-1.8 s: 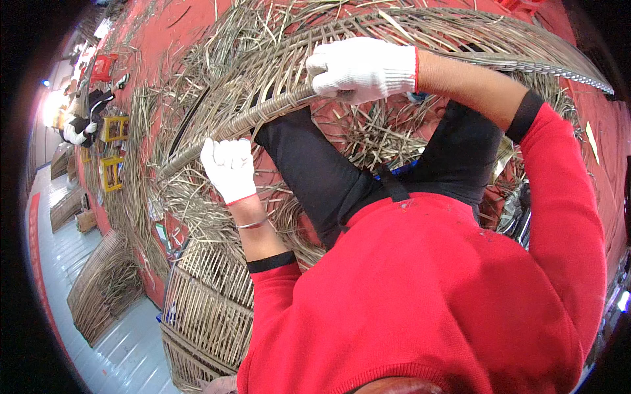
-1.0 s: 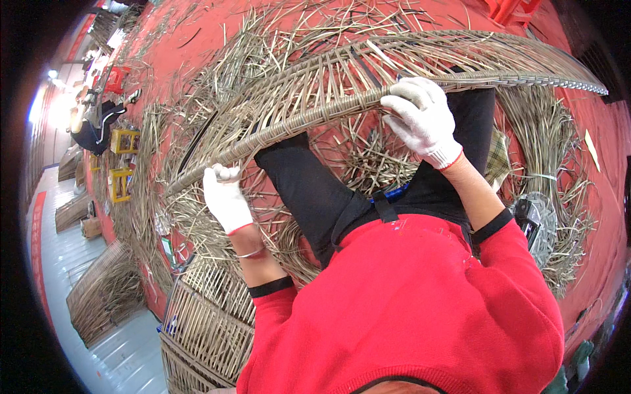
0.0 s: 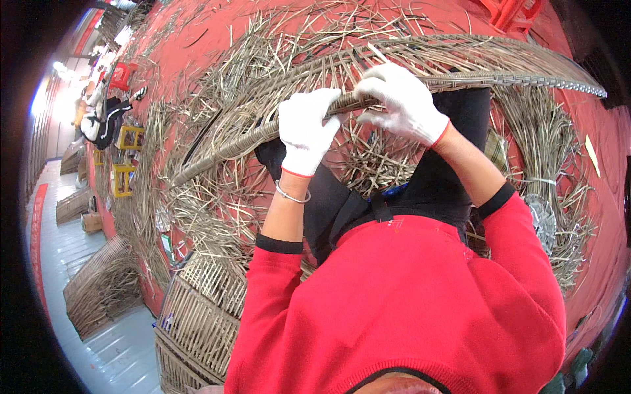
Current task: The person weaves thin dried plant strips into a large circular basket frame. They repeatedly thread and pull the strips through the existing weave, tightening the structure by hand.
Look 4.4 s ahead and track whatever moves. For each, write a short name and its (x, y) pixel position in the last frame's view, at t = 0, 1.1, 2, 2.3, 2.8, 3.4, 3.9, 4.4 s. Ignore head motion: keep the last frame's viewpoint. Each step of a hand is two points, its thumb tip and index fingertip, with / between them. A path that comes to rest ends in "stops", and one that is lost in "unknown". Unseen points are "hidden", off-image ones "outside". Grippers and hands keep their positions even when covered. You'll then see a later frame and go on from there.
curved woven wicker panel: (340, 75) (336, 78) (379, 68) (406, 59) (434, 60) (425, 69) (425, 67) (410, 60)
thin dried weaving strip: hidden (355, 54) (382, 59) (419, 23) (444, 32) (432, 57) (434, 53) (407, 39)
left hand: (343, 117)/(334, 94) (349, 116)/(335, 94) (385, 69)/(384, 66) (416, 69)/(410, 70) (437, 68)/(425, 64) (430, 65)/(434, 65) (438, 71)/(433, 66) (394, 35)/(391, 32)
right hand: (362, 113)/(359, 94) (365, 50)/(359, 47) (413, 85)/(401, 73) (426, 40)/(421, 43) (433, 13)/(429, 19) (443, 64)/(446, 64) (441, 71)/(441, 75) (423, 44)/(421, 59)

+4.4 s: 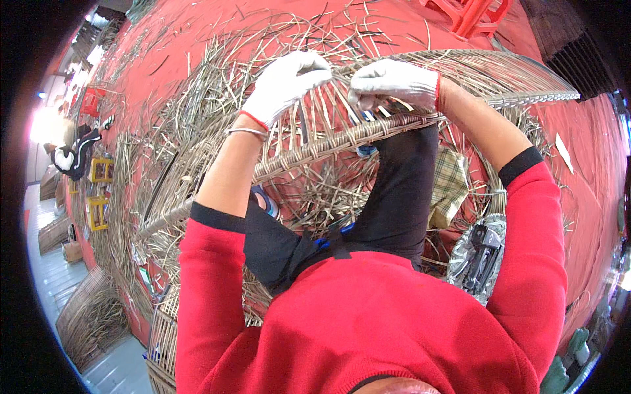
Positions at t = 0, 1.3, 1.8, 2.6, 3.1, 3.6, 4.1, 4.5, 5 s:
curved woven wicker panel: (340, 106) (333, 116) (316, 115) (297, 121) (298, 123) (292, 126) (287, 118) (289, 123) (289, 127)
thin dried weaving strip: (337, 81) (336, 99) (320, 107) (297, 121) (302, 132) (291, 129) (289, 157) (273, 168) (270, 197)
left hand: (324, 78)/(322, 74) (340, 108)/(342, 110) (319, 128)/(317, 121) (284, 129)/(285, 126) (293, 139)/(298, 128) (282, 151)/(272, 143) (273, 180)/(292, 166) (236, 157)/(260, 164) (224, 212)/(244, 217)
right hand: (354, 86)/(354, 103) (347, 98)/(346, 92) (338, 115)/(344, 113) (310, 125)/(319, 122) (304, 134)/(304, 137) (311, 151)/(303, 139) (311, 156)/(298, 129) (315, 165)/(301, 130) (314, 166)/(309, 140)

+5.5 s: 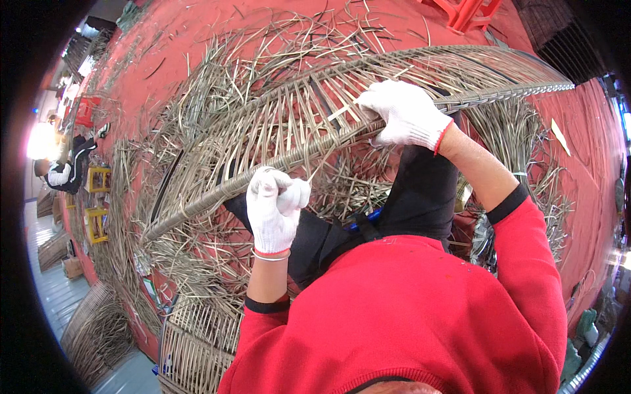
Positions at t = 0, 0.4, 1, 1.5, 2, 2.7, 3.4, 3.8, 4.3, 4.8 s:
thin dried weaving strip: (314, 167) (309, 168) (306, 173) (306, 176) (309, 177) (264, 166) (280, 156) (326, 129) (305, 143) (287, 152)
left hand: (261, 183)/(283, 189) (252, 181)/(274, 191) (246, 190)/(272, 195) (242, 200)/(265, 205) (308, 206)/(295, 168) (241, 161)/(240, 146) (318, 208)/(333, 184) (331, 157)/(332, 165) (303, 177)/(297, 194) (299, 169)/(287, 195)
right hand: (379, 134)/(375, 116) (383, 140)/(382, 121) (412, 131)/(416, 113) (434, 124)/(434, 104) (375, 141)/(360, 109) (378, 136)/(357, 112) (375, 134)/(358, 114) (379, 140)/(356, 114) (379, 147)/(359, 117) (403, 137)/(397, 122)

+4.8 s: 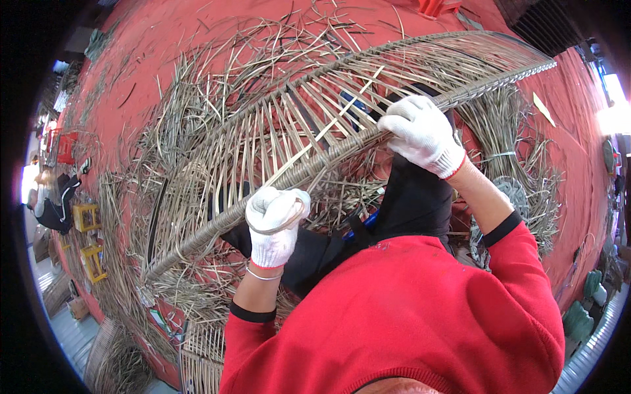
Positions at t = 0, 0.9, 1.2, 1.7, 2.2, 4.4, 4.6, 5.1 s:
curved woven wicker panel: (308, 120) (322, 125) (345, 100) (377, 87) (348, 81) (342, 105) stops
thin dried weaving strip: (276, 179) (277, 180) (273, 169) (272, 168) (266, 126) (335, 79) (340, 76) (350, 95)
left hand: (291, 196)/(283, 224) (283, 195)/(277, 212) (284, 199)/(283, 209) (221, 195)/(238, 200) (266, 171)/(259, 150) (335, 86)/(337, 86) (336, 84)/(340, 86) (331, 88)/(336, 76)
right hand: (393, 142)/(386, 129) (353, 154)/(349, 145) (348, 153)/(346, 146) (397, 119)/(403, 85) (429, 67)/(428, 65) (345, 84)/(358, 86) (357, 72)/(370, 80) (360, 104)/(360, 102)

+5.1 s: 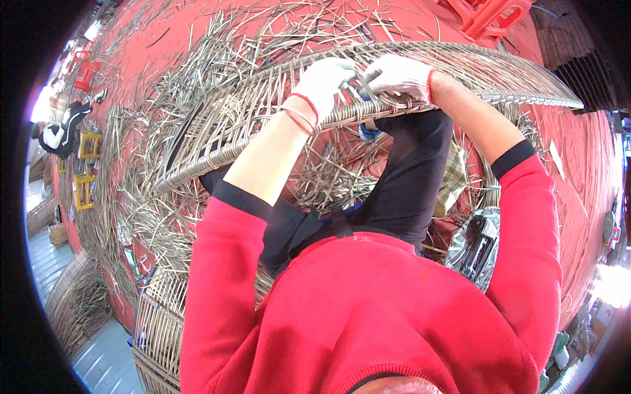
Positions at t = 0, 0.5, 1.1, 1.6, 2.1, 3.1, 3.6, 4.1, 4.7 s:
curved woven wicker panel: (353, 87) (337, 92) (329, 94) (313, 97) (301, 100) (316, 88) (316, 92) (295, 96) (287, 103)
thin dried weaving strip: (363, 84) (288, 145) (284, 156) (274, 141) (285, 151) (259, 141) (287, 156) (268, 132) (269, 141)
left hand: (346, 72)/(355, 64) (338, 55)/(334, 50) (324, 97)/(324, 92) (304, 76)/(304, 77) (293, 111)/(291, 103) (282, 96)/(285, 79) (236, 115)/(237, 139) (222, 136)/(228, 164) (226, 139)/(234, 167)
right hand: (369, 94)/(370, 92) (341, 88)/(343, 96) (338, 98)/(338, 98) (302, 84)/(308, 96) (310, 105)/(315, 103) (350, 79)/(345, 63) (382, 118)/(373, 83) (340, 142)/(334, 114) (338, 139)/(339, 121)

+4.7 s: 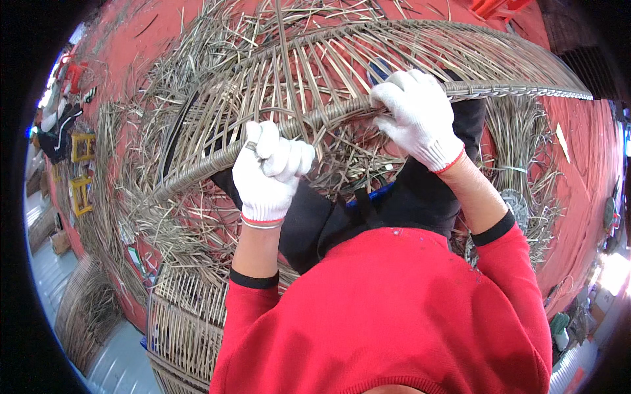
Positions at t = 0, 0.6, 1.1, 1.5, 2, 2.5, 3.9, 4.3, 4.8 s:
curved woven wicker panel: (315, 79) (335, 75) (332, 71) (335, 74) (337, 74) (320, 82) (325, 72) (328, 76) (320, 79)
thin dried weaving strip: (298, 123) (298, 128) (292, 133) (292, 136) (261, 143) (239, 178) (270, 154) (259, 152) (260, 150)
left hand: (244, 123)/(258, 157) (237, 133)/(253, 167) (233, 152)/(248, 183) (227, 151)/(242, 182) (167, 187)/(167, 169) (241, 224)/(215, 228) (222, 168)/(226, 208) (217, 162)/(224, 204) (217, 171)/(227, 213)
right hand: (375, 121)/(379, 101) (340, 128)/(338, 120) (419, 115)/(419, 100) (413, 118)/(419, 97) (389, 104)/(391, 74) (328, 137)/(325, 98) (356, 130)/(346, 92) (414, 105)/(410, 74) (360, 104)/(380, 55)

